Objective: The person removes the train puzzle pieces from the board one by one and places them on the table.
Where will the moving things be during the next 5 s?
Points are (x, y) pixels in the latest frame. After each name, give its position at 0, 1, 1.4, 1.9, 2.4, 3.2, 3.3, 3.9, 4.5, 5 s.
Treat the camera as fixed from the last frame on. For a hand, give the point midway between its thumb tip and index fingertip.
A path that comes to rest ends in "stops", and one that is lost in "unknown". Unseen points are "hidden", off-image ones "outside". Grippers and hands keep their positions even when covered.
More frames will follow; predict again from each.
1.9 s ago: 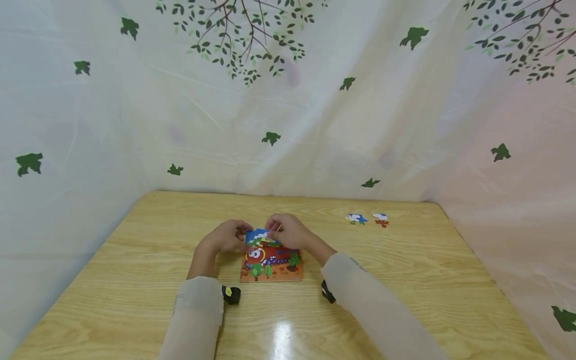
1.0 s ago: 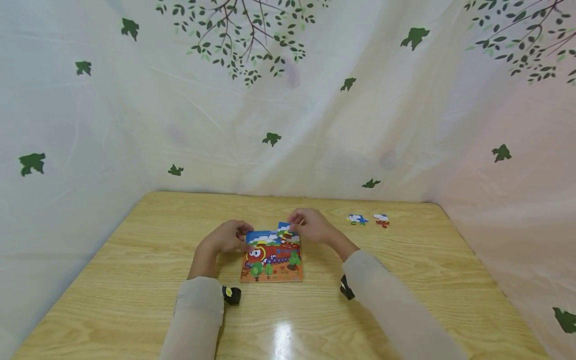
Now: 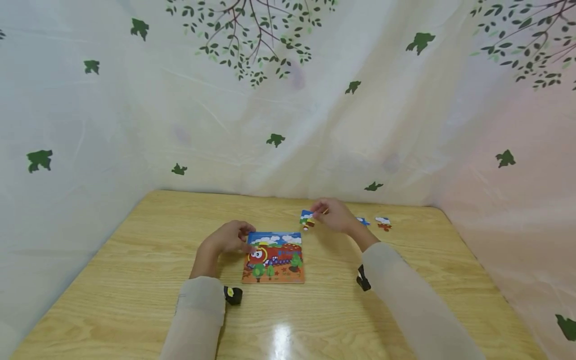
blue sky corner puzzle piece: (307, 219) (331, 217) stops
right hand: (313, 214) (337, 211) (338, 210) (338, 210) (339, 212) (324, 217) (322, 218) (311, 228) (299, 239) (292, 249)

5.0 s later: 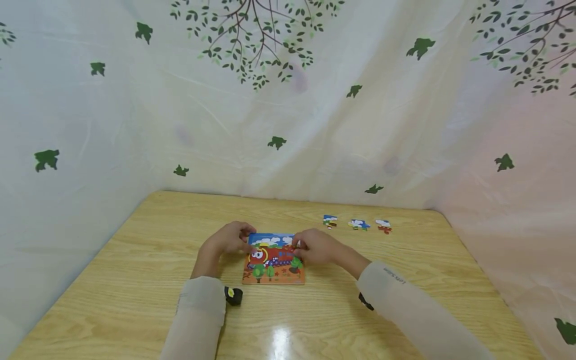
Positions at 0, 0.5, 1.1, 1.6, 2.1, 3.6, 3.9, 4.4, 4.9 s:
red puzzle piece with green edge: (290, 257) (290, 257) (290, 257) (289, 255) (290, 251) (291, 249) (291, 249) (294, 249) (303, 245)

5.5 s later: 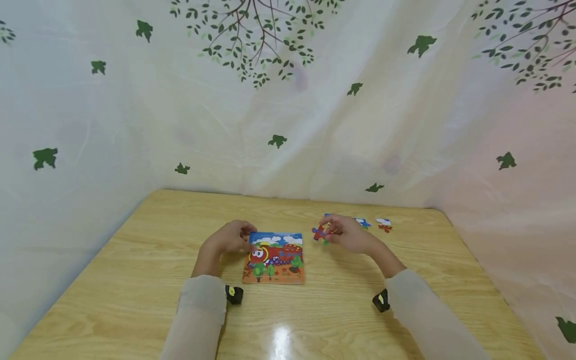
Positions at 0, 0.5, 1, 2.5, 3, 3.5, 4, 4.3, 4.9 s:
red puzzle piece with green edge: (322, 233) (340, 231) (359, 227) (389, 235) (390, 239) stops
right hand: (323, 232) (345, 228) (363, 224) (395, 233) (396, 237) (398, 238) (399, 236) (388, 232) (343, 228)

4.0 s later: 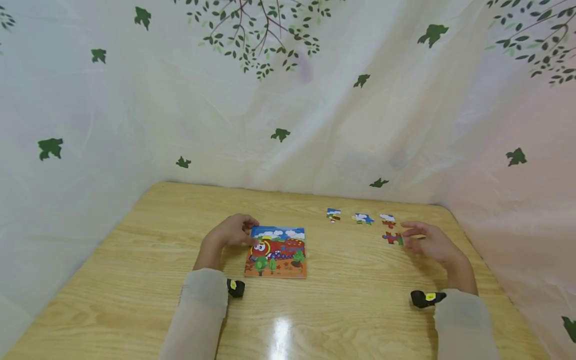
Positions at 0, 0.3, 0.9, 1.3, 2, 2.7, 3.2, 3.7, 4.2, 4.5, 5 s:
right hand: (402, 232) (392, 228) (346, 224) (317, 230) (281, 250) (278, 248) stops

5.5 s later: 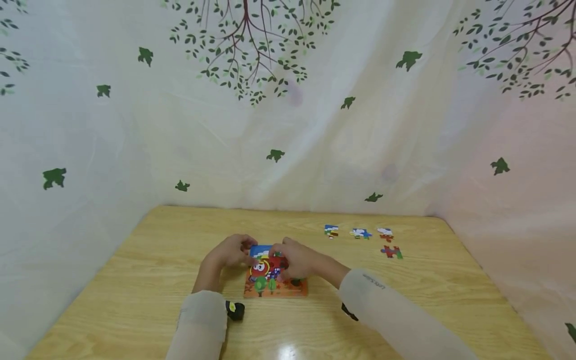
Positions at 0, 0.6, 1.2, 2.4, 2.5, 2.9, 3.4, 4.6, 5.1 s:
red puzzle piece with purple wheels: (276, 264) (277, 264) (279, 254) (345, 241) (351, 241) (367, 246) (372, 250) (364, 250) (364, 252)
right hand: (273, 268) (274, 258) (279, 245) (344, 233) (349, 232) (367, 237) (372, 242) (365, 244) (364, 247)

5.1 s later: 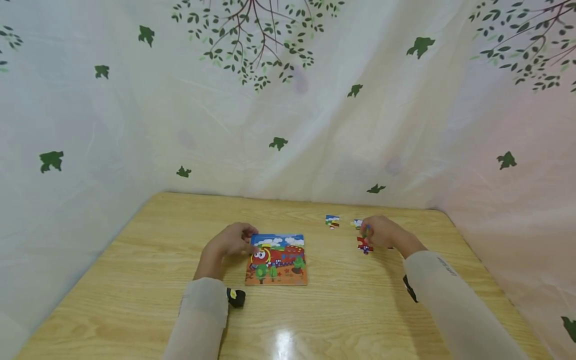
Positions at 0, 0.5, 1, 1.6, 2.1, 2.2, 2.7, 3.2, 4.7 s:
right hand: (365, 237) (359, 234) (333, 233) (298, 238) (276, 247) (274, 249) (265, 257) stops

